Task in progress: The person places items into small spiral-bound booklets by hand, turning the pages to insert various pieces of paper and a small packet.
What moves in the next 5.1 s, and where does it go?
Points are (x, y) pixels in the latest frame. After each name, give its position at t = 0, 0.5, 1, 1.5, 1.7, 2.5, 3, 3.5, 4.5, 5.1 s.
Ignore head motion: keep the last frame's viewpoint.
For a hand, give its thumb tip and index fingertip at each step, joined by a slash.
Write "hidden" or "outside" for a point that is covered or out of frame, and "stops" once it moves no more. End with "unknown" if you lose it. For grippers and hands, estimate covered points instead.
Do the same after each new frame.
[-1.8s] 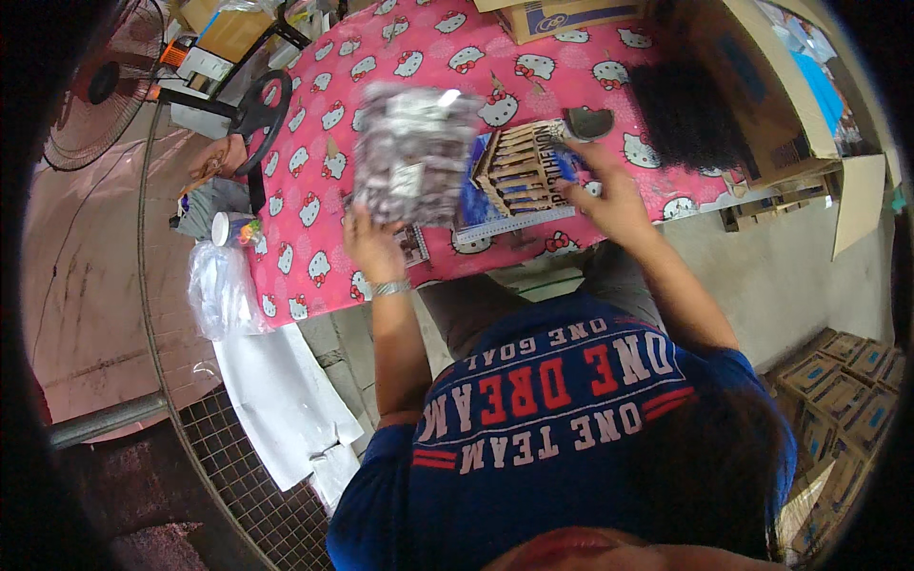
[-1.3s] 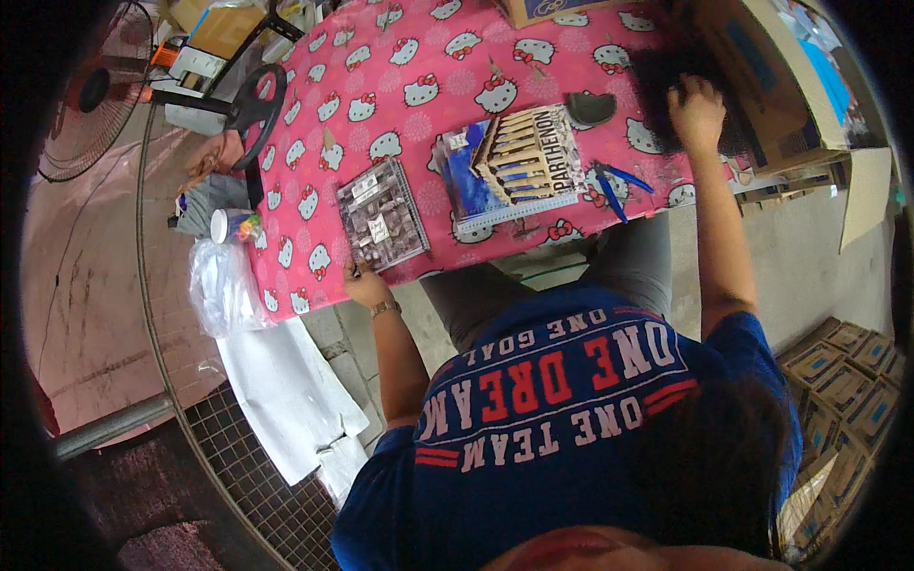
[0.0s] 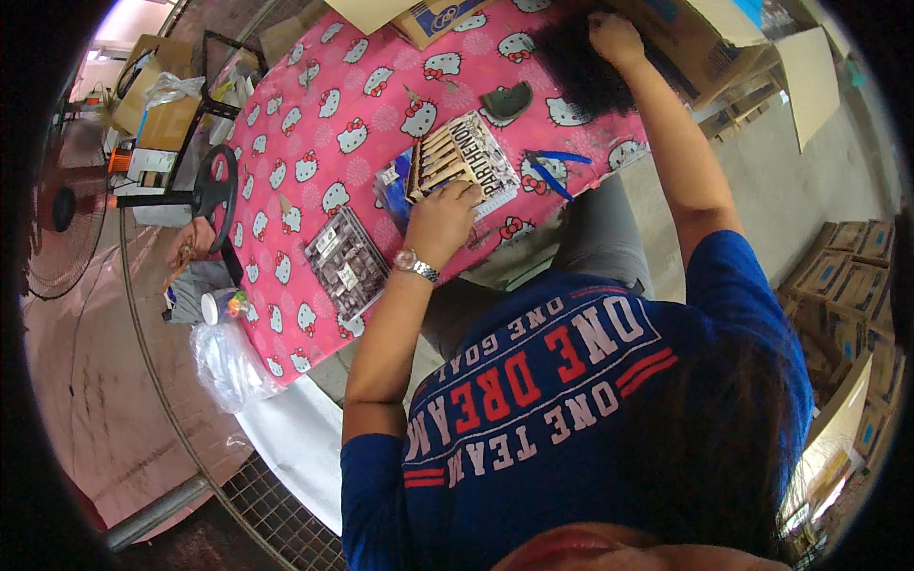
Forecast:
Parthenon notebook with grey collage back: (450, 171) (450, 171) (448, 170) (416, 150) (419, 152) (428, 167) (425, 174) (418, 176) (423, 174) (433, 155)
dark green rubber pad: (506, 101) (506, 101) (506, 101) (506, 101) (506, 101) (506, 101) (506, 101) (506, 101) (495, 140) (494, 120)
black spiral binding coil: hidden (509, 73) (499, 107) (478, 123) (481, 123) (492, 144) (493, 147) (551, 163) (519, 181) (517, 156)
left hand: (473, 212)/(476, 189) (471, 211)/(474, 190) (468, 208)/(473, 192) (396, 158)/(396, 137) (407, 154)/(406, 134) (462, 159)/(447, 149) (463, 161)/(449, 151) (469, 169)/(466, 146) (468, 181)/(444, 163) (456, 164)/(433, 141)
right hand: (588, 26)/(589, 16) (531, 92)/(523, 82) (509, 119)/(494, 103) (489, 129)/(472, 116) (480, 126)/(464, 113) (499, 152)/(476, 136) (490, 166)/(484, 150) (487, 167)/(488, 141) (502, 145)/(466, 134) (503, 142)/(467, 126)

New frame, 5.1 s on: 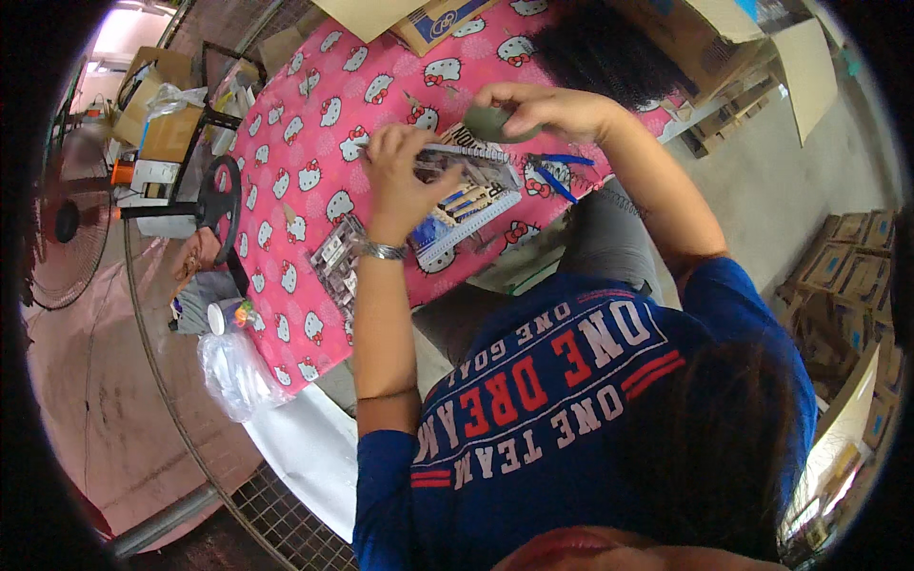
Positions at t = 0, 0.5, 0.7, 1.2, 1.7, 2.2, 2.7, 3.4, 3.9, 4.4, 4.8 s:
Parthenon notebook with grey collage back: (437, 160) (431, 192) (426, 197) (431, 196) (439, 190) (419, 193) (424, 189) (368, 162) (377, 143) (279, 193) (341, 275)
blue-handled pliers: (553, 170) (553, 170) (553, 170) (553, 170) (553, 170) (553, 170) (553, 170) (537, 150) (401, 193) (437, 215) (549, 169)
dark green rubber pad: (497, 123) (479, 148) (471, 147) (438, 162) (417, 152) (401, 137) (407, 141) (516, 111) stops
black spiral binding coil: (521, 158) (534, 178) (526, 180) (511, 179) (490, 171) (468, 164) (457, 161) (398, 120) (404, 121) (383, 207) (373, 258)
left hand: (460, 168)/(437, 146) (456, 184)/(429, 166) (454, 188)/(427, 168) (448, 186)/(421, 161) (422, 182)/(398, 162) (403, 177)/(384, 161) (399, 177)/(381, 168) (384, 170)/(377, 164) (387, 189)/(381, 175) (333, 215)/(320, 206) (331, 233)/(323, 222)
right hand: (507, 145)/(471, 130) (497, 167)/(452, 156) (478, 168)/(444, 158) (460, 164)/(430, 158) (435, 150)/(405, 148) (410, 144)/(383, 145) (409, 145)/(391, 148) (542, 176)/(542, 136) (442, 212)/(411, 168) (479, 227)/(451, 192) (565, 179)/(554, 141)

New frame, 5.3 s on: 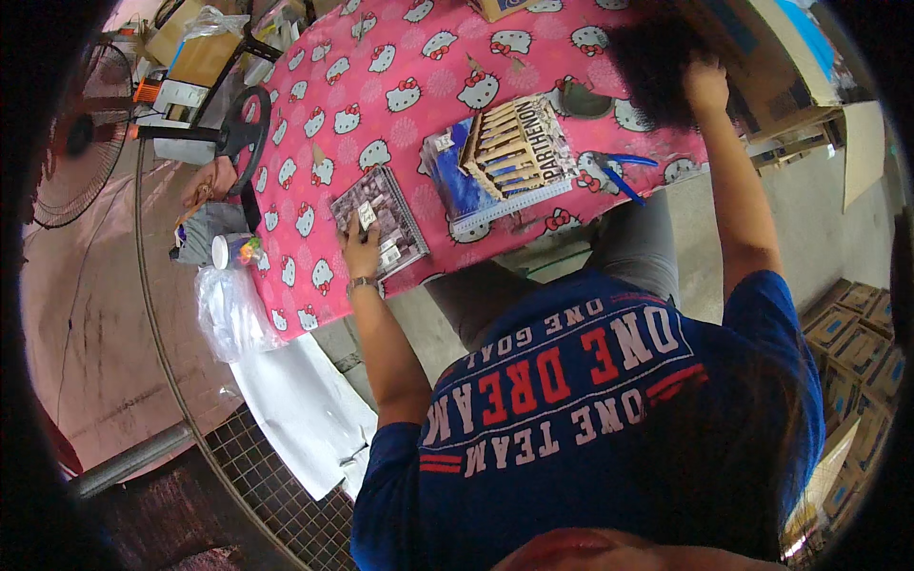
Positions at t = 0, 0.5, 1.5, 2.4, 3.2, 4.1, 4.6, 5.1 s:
Parthenon notebook with grey collage back: (501, 163) (501, 163) (483, 135) (480, 138) (477, 139) (492, 143) (499, 146) (504, 157)
dark green rubber pad: (583, 100) (583, 100) (583, 100) (583, 100) (574, 92) (546, 132) (544, 113) (542, 122)
black spiral binding coil: hidden hidden (550, 109) (557, 131) (560, 180) (568, 170) (563, 161) (561, 164)
left hand: (377, 226)/(355, 210) (403, 188)/(379, 169) (519, 131)/(517, 112) (530, 137)/(534, 112) (517, 160)/(499, 134) (539, 172)/(509, 127) (508, 157)/(483, 116) (507, 157)/(479, 129)
right hand: (684, 63)/(696, 57) (697, 53)/(697, 39) (566, 120)/(554, 106) (560, 136)/(556, 110) (554, 101)/(557, 87) (543, 133)/(533, 135) (532, 125)/(519, 121) (521, 125)/(502, 126)

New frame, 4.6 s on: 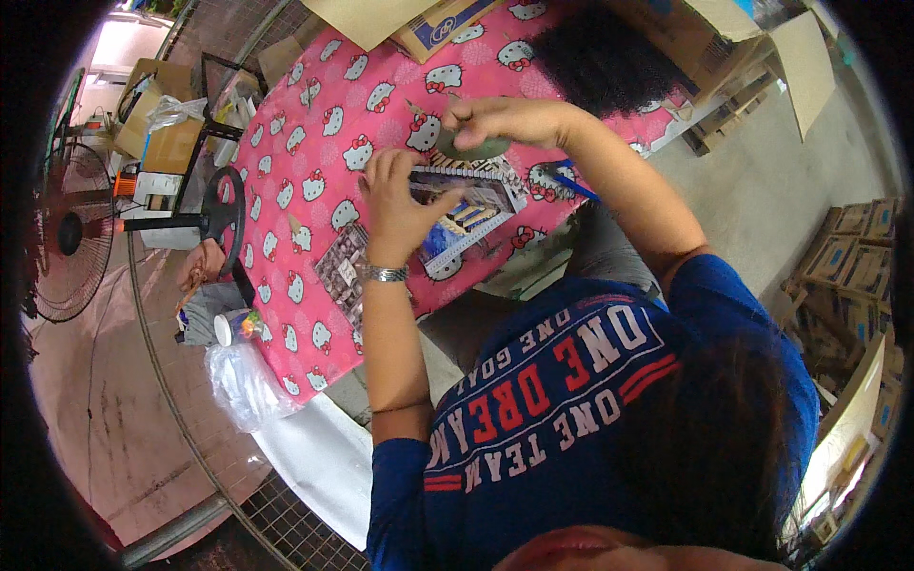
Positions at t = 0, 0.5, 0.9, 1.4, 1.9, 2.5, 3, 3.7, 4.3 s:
Parthenon notebook with grey collage back: (447, 183) (453, 193) (453, 193) (453, 192) (457, 192) (428, 156) (436, 148) (332, 271) (354, 280)
blue-handled pliers: (571, 178) (571, 178) (571, 178) hidden hidden (560, 178) (417, 215) (558, 173) (568, 180)
dark green rubber pad: (470, 144) (468, 154) (448, 151) (428, 151) (427, 156) (514, 116) stops
black spiral binding coil: (514, 180) (513, 183) (499, 182) (478, 171) (462, 174) (413, 128) (420, 132) (396, 210) (384, 258)
left hand: (456, 192)/(423, 159) (455, 192)/(423, 172) (449, 194)/(413, 173) (405, 191)/(389, 175) (402, 188)/(391, 177) (384, 189)/(376, 183) (396, 197)/(392, 189) (332, 315)/(324, 308) (353, 324)/(343, 324)
right hand: (463, 158)/(455, 156) (452, 161)/(440, 165) (438, 162)/(433, 166) (413, 162)/(410, 165) (411, 161)/(418, 164) (562, 196)/(565, 159) (438, 229)/(408, 191) (558, 184)/(553, 153) (599, 58)/(603, 52)

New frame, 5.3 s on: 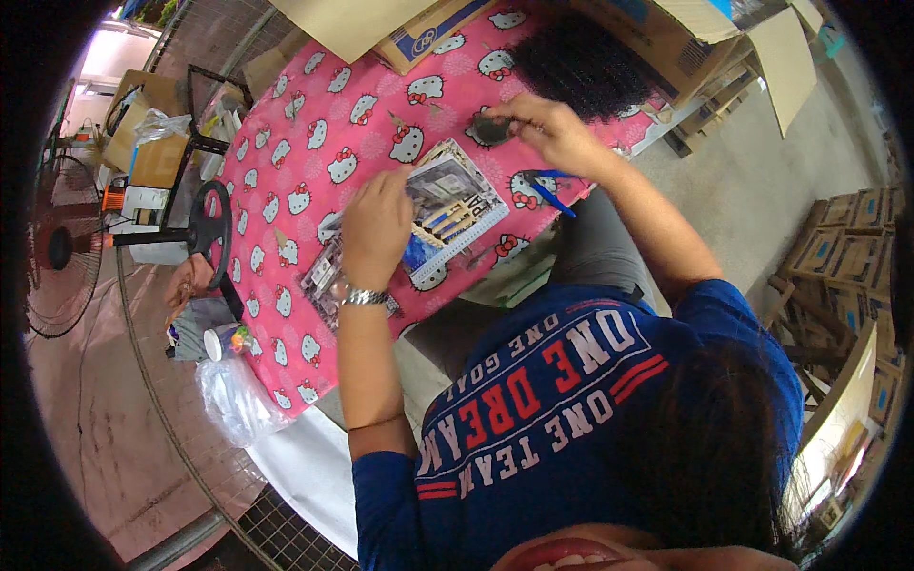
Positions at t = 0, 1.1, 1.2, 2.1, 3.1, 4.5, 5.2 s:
Parthenon notebook with grey collage back: (421, 190) (403, 212) (404, 209) (467, 208) (476, 210) (472, 201) (458, 189)
dark green rubber pad: (490, 128) (490, 128) (490, 128) (471, 173) (444, 167) (420, 182) (387, 171)
black spiral binding coil: (500, 121) (473, 155) (474, 154) (478, 195) (496, 202) (472, 189) (441, 182)
left hand: (406, 197)/(407, 171) (452, 186)/(452, 163) (451, 187)/(451, 164) (464, 203)/(436, 185) (441, 211)/(409, 195) (436, 201)/(402, 190) (379, 191)/(367, 174)
right hand: (508, 126)/(491, 111) (479, 166)/(462, 149) (479, 165)/(461, 148) (467, 186)/(441, 177) (443, 182)/(418, 179) (427, 185)/(405, 183) (398, 175)/(381, 174)

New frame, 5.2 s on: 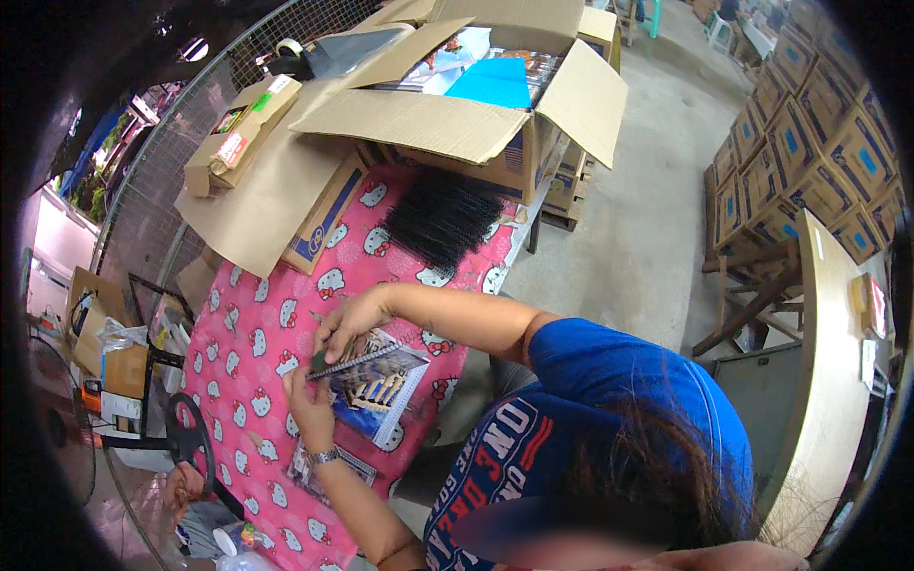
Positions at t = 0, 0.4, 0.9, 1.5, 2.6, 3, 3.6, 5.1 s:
Parthenon notebook with grey collage back: (366, 363) (368, 363) (353, 349) (335, 366) (326, 473) (291, 495) (330, 472) (319, 473)
Parthenon notebook with grey collage back: (378, 400) (378, 400) (378, 400) (378, 400) (378, 400) (378, 400) (378, 400) (362, 381)
blue-handled pliers: (454, 333) (454, 333) (454, 333) (408, 344) (434, 332) (442, 332) stops
dark green rubber pad: (321, 363) (324, 368) (350, 340) (379, 310) stops
black spiral binding coil: (368, 358) (365, 362) (334, 335) (314, 353) (340, 450) (341, 450) (344, 450) (335, 450)
left hand: (323, 379)/(309, 368) (331, 380)/(318, 377) (323, 380)/(315, 373) (320, 389)/(314, 385) (333, 513)/(328, 511) (277, 529)/(268, 521) (331, 474)/(306, 468) (403, 396)/(399, 381)
right hand: (330, 363)/(319, 366) (327, 363)/(319, 370) (398, 309)/(384, 291) (412, 353)/(395, 327) (443, 334)/(429, 314) (438, 216)/(436, 196) (444, 221)/(444, 208) (410, 315)/(392, 311)

